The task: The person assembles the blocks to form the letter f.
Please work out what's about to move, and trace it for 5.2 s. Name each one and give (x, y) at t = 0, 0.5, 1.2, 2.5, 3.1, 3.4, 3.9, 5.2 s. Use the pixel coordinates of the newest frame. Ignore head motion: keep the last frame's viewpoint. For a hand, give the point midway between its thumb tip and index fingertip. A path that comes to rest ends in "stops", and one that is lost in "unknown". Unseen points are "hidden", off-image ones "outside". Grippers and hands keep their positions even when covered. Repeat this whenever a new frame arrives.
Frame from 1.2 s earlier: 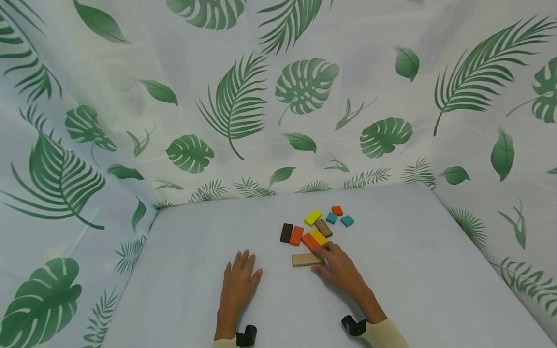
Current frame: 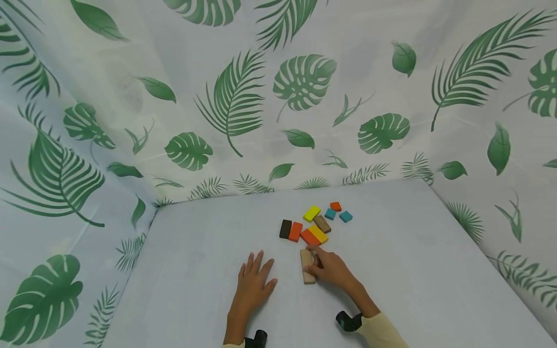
long light wooden block: (308, 266) (303, 279) (301, 287) stops
orange rectangular block: (296, 231) (296, 231) (296, 231) (296, 231) (296, 231) (296, 231) (296, 231) (293, 252)
right hand: (314, 258) (310, 270) (308, 276) (309, 279) (309, 279) (309, 278) (304, 302) (305, 301)

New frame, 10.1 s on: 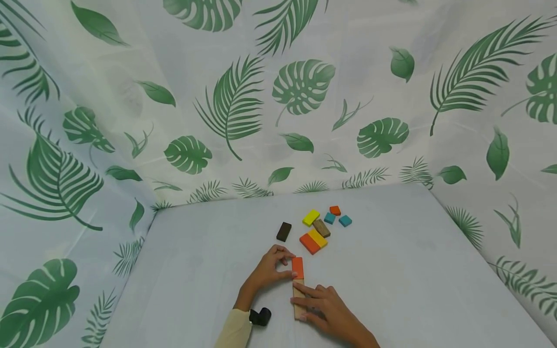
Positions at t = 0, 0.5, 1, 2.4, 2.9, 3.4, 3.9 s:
orange rectangular block: (310, 244) (310, 244) (310, 244) (310, 244) (307, 243) (307, 233) (302, 245)
left hand: (306, 265) (305, 265) (305, 265) (306, 265) (305, 271) (307, 289) (311, 297)
right hand: (304, 307) (304, 309) (304, 310) (308, 293) (312, 243) (317, 232) (307, 241)

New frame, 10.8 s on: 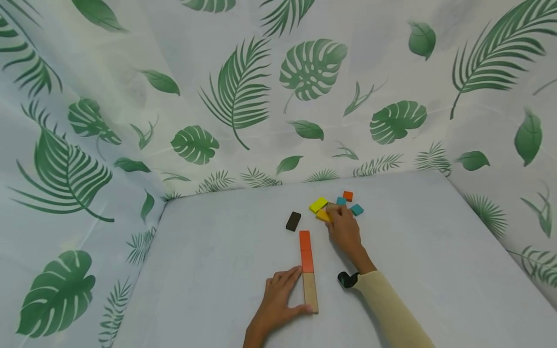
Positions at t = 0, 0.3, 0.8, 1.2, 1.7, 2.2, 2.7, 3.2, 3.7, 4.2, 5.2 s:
golden yellow block: (325, 217) (322, 224) (321, 232) stops
left hand: (317, 285) (318, 283) (318, 284) (319, 285) (318, 284) (319, 285) (319, 285) (318, 284) (317, 284) (306, 268) (299, 223)
right hand: (335, 217) (333, 223) (331, 233) (330, 234) (330, 234) (330, 235) (330, 235) (329, 234) (333, 226) (333, 248) (317, 272)

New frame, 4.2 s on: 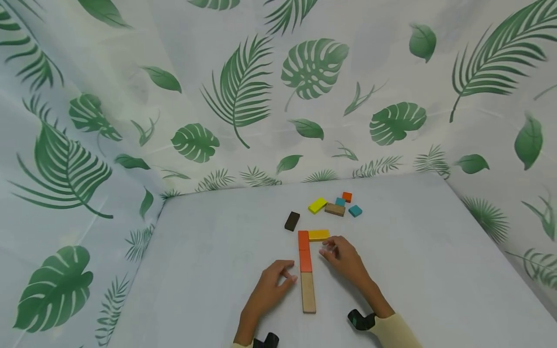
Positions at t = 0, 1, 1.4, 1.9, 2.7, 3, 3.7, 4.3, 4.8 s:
dark brown block: (292, 221) (291, 221) (286, 230) (287, 235) stops
left hand: (305, 268) (298, 222) (297, 229) (300, 235) (301, 235) (301, 235) (296, 231) stops
right hand: (332, 247) (315, 272) stops

